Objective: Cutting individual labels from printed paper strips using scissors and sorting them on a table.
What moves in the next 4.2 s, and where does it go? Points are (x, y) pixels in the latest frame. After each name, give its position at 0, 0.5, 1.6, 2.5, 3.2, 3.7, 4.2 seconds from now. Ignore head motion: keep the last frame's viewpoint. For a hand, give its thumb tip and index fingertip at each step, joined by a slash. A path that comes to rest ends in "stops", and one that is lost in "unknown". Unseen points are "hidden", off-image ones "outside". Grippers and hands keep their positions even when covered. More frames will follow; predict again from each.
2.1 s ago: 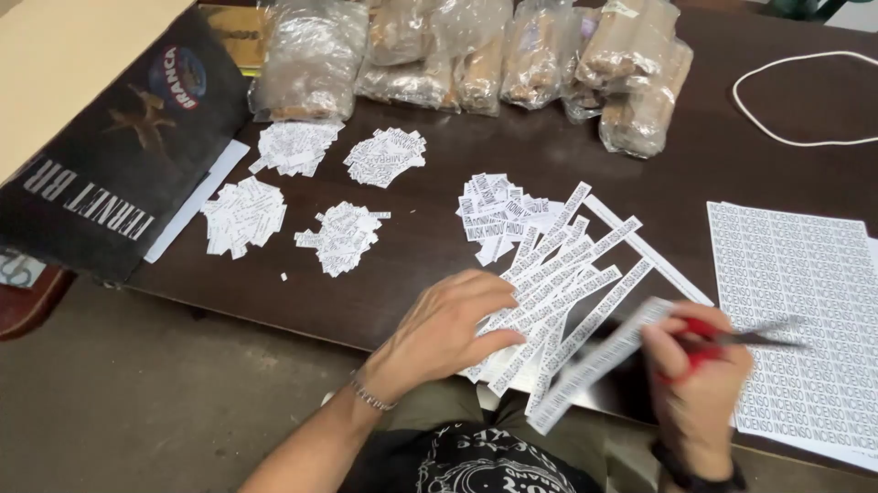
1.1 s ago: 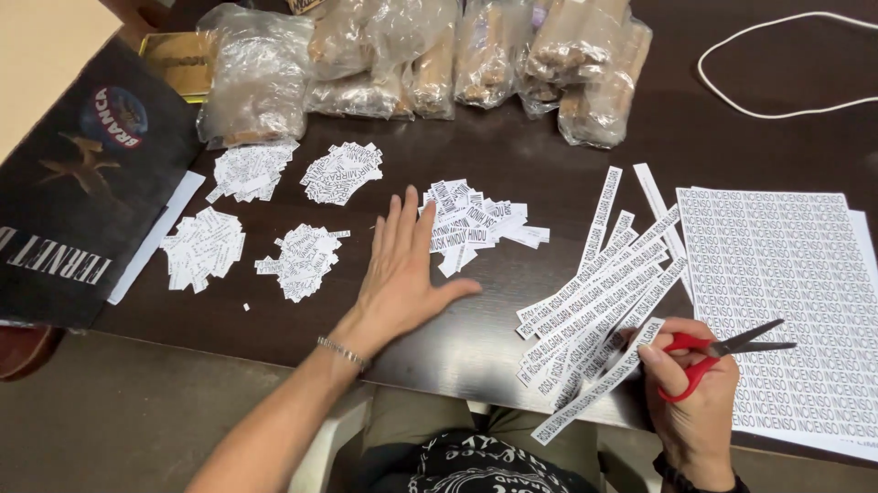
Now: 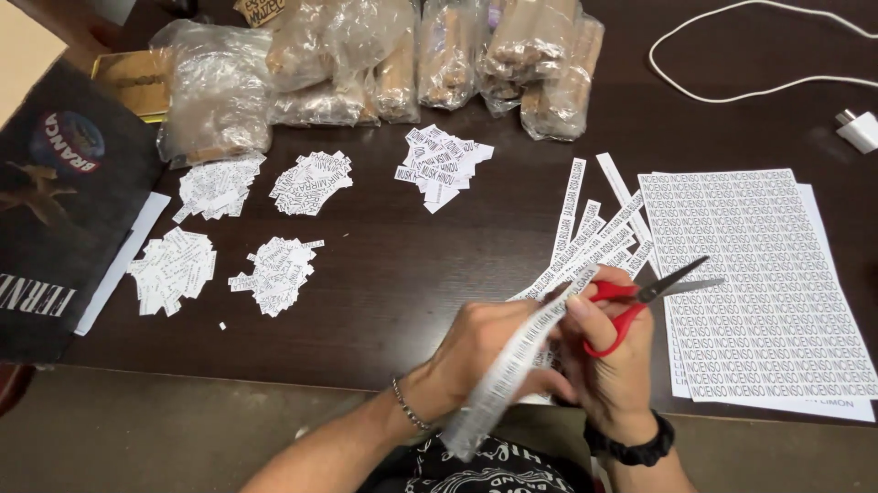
red-handled scissors: (641, 297) (512, 315) (457, 306) (438, 311) (439, 312) (438, 310) (495, 265)
Rosa Búlgara paper strip: (519, 356) (365, 273) (370, 281) (388, 269) (390, 275) (390, 276) (393, 288)
left hand: (580, 395)/(563, 328) (422, 259)/(435, 260) (419, 269)/(432, 279) (410, 270)/(427, 273) (411, 274)/(430, 279) (411, 275)/(432, 282) (431, 286)/(435, 281)
right hand: (571, 299)/(583, 278) (474, 320)/(467, 295) (425, 331)/(426, 327) (403, 342)/(406, 330) (405, 342)/(410, 334) (403, 339)/(408, 335) (445, 283)/(460, 255)

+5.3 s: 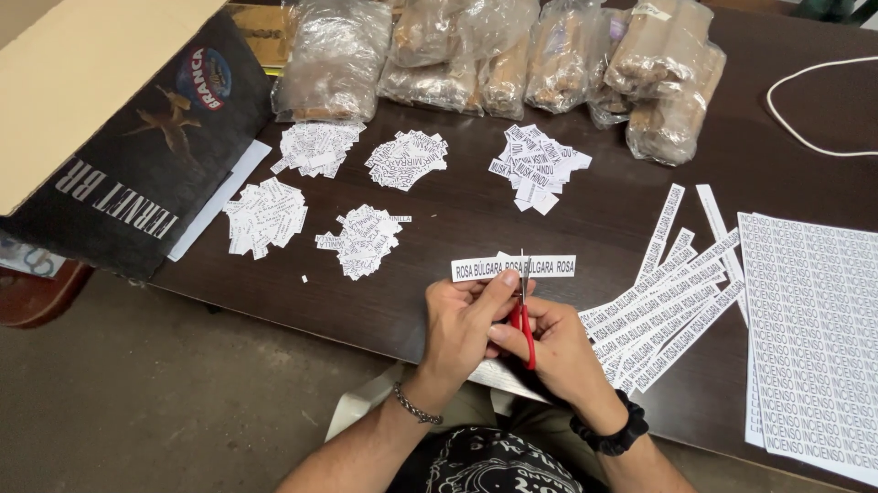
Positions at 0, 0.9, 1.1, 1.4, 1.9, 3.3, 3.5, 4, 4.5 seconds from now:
red-handled scissors: (524, 308) (583, 274) (599, 273) (571, 300) (517, 317) (589, 283) (591, 287) (569, 297) (517, 314)
Rosa Búlgara paper strip: (513, 267) (509, 280) (512, 280) (497, 244) (529, 267) (520, 281) (520, 285) (487, 270) (497, 272)
left hand: (512, 273)/(530, 285) (527, 285)/(528, 279) (524, 289)/(518, 274) (473, 254)/(479, 260) (504, 278)/(512, 282) (499, 288)/(500, 293) (498, 292)/(498, 299) (489, 277)/(496, 278) (495, 276)/(503, 283)
right hand: (488, 329)/(488, 332) (532, 281)/(547, 258) (545, 283)/(565, 258) (528, 310)/(522, 293) (482, 340)/(480, 324) (541, 292)/(555, 270) (543, 294)/(558, 274) (521, 309)/(529, 288) (483, 338)/(484, 326)

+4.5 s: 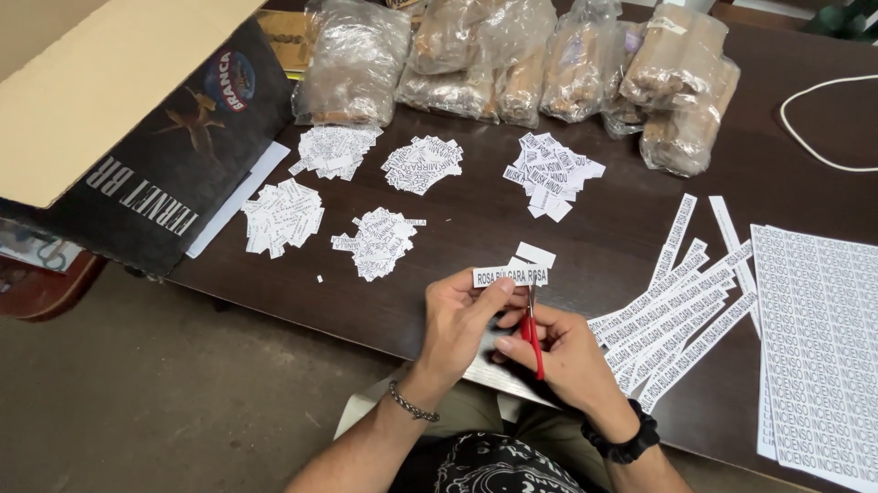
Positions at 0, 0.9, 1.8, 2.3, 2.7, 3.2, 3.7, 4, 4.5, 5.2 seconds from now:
red-handled scissors: (531, 319) (528, 320) (667, 334) (833, 448) (812, 447) (816, 459) (731, 399) (735, 360) (670, 325) (543, 333)
Rosa Búlgara paper strip: (510, 277) (510, 281) (507, 266) (528, 267) stops
Rosa Búlgara paper strip: hidden hidden hidden hidden hidden (699, 293) (744, 318) (659, 338) (528, 307) (490, 279)
left hand: (511, 281)/(518, 288) (509, 287)/(519, 292) (521, 284)/(490, 314) (577, 374)/(574, 345) unknown
right hand: (497, 342)/(497, 330) (494, 341)/(495, 340) (689, 351)/(611, 347) outside/(745, 446) outside/(735, 446) outside/(728, 448) (683, 393)/(659, 368) (668, 345)/(663, 345) (608, 317)/(613, 320) (504, 357)/(505, 338)

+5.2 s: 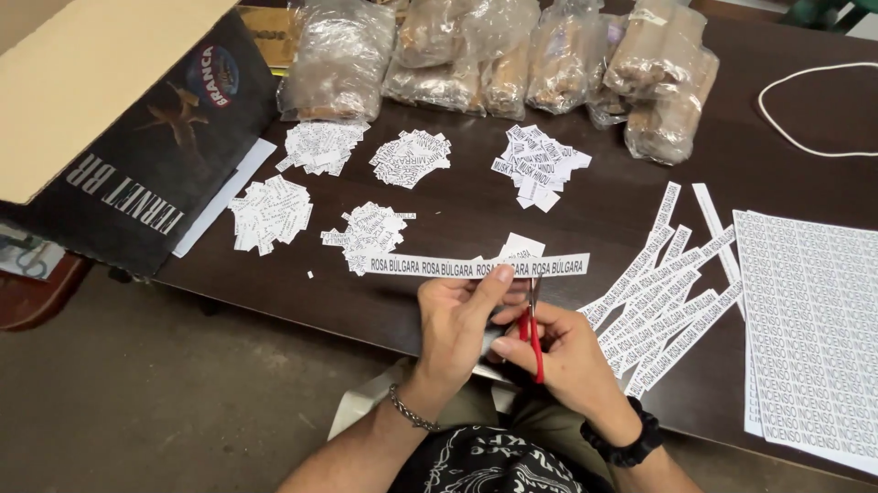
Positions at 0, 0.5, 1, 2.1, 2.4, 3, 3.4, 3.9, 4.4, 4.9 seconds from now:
red-handled scissors: (531, 319) (534, 318) (549, 315) (564, 315) (592, 292) (626, 286) (539, 349) (607, 315) (604, 306) (535, 317)
Rosa Búlgara paper strip: (477, 267) (468, 268) (453, 271) (444, 268) (465, 275) (490, 256) (507, 258) (496, 239) (445, 235) (493, 275)
left hand: (510, 269)/(519, 278) (497, 268)/(513, 280) (481, 271)/(497, 286) (476, 269)/(485, 286) (496, 286)/(496, 292) (501, 270)/(500, 281) (518, 279)/(504, 293) (518, 277)/(518, 286) (466, 254)/(472, 255) (504, 282)/(510, 294)
right hand: (493, 344)/(493, 326) (496, 343)/(495, 327) (512, 335)/(507, 323) (528, 314)/(527, 309) (533, 308)/(550, 276) (636, 298)/(579, 303) (509, 390)/(501, 369) (550, 326)/(554, 300) (559, 319)/(551, 302) (501, 343)/(497, 323)

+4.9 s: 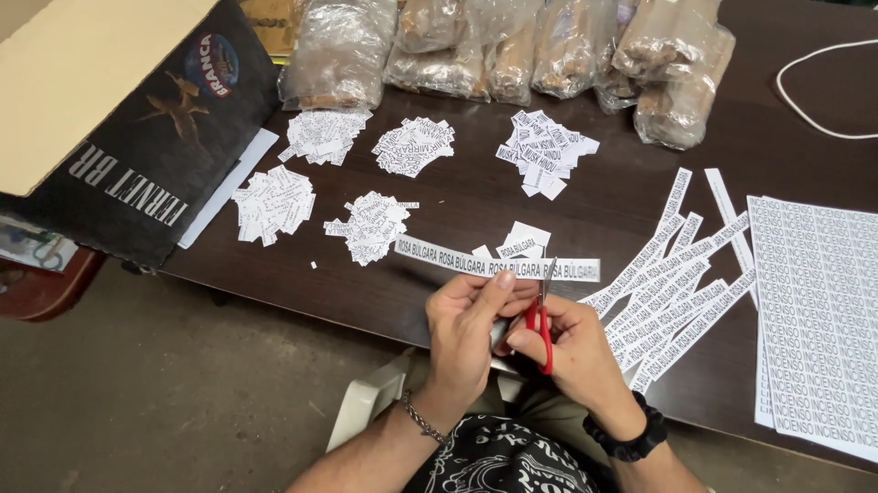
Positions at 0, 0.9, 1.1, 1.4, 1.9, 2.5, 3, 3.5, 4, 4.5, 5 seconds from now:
red-handled scissors: (540, 308) (531, 307) (549, 302) (596, 267) (512, 314) (520, 311) (554, 293) (638, 269) (591, 295) (537, 325) (524, 321)
Rosa Búlgara paper strip: (497, 266) (477, 265) (457, 264) (473, 276) (479, 262) (492, 276) (463, 277) (541, 273) (484, 275) (479, 271) (510, 289)
left hand: (508, 273)/(515, 285) (503, 271)/(514, 283) (499, 271)/(506, 278) (510, 288)/(508, 287) (492, 264)/(502, 269) (506, 277)/(518, 298) (502, 280)/(510, 285) (523, 295)/(525, 275) (491, 282)/(500, 275) (480, 276)/(485, 277) (514, 288)/(501, 315)
right hand: (505, 335)/(501, 315) (494, 329)/(497, 329) (506, 312)/(510, 294) (539, 280)/(556, 255) (483, 352)/(484, 330) (486, 337)/(487, 330) (518, 298)/(514, 286) (604, 267)/(608, 259) (536, 273)/(529, 271) (513, 357)/(505, 336) (491, 347)/(500, 348)

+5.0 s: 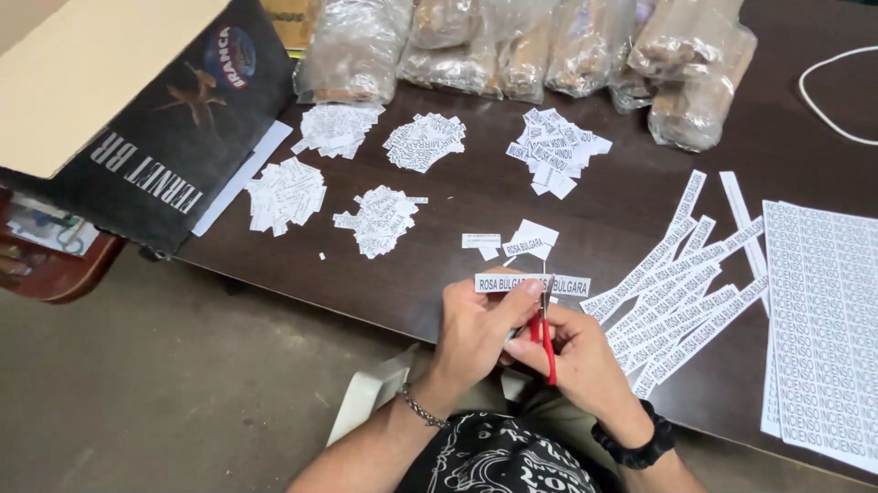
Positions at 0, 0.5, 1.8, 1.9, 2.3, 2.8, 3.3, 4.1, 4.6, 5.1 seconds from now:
red-handled scissors: (543, 319) (564, 316) (545, 318) (544, 318) (546, 315) (589, 296) (603, 298) (552, 323) stops
Rosa Búlgara paper strip: (532, 285) (542, 278) (549, 279) (549, 279) (548, 277) (521, 263) (536, 293) (543, 285) (545, 295) (544, 294)
left hand: (536, 285)/(521, 310) (543, 281)/(535, 309) (536, 282)/(531, 304) (536, 282)/(532, 302) (535, 280)/(536, 295) (530, 276)/(520, 253) (528, 307)/(538, 259) (546, 279)/(538, 297) (550, 291)/(538, 307) (548, 288)/(536, 305)
right hand: (507, 342)/(516, 344) (529, 335)/(525, 326) (504, 336)/(503, 335) (504, 336)/(503, 334) (507, 333)/(507, 337) (549, 308)/(547, 299) (549, 308)/(571, 279) (516, 348)/(514, 340) (516, 340)/(524, 354) (514, 341)/(524, 360)

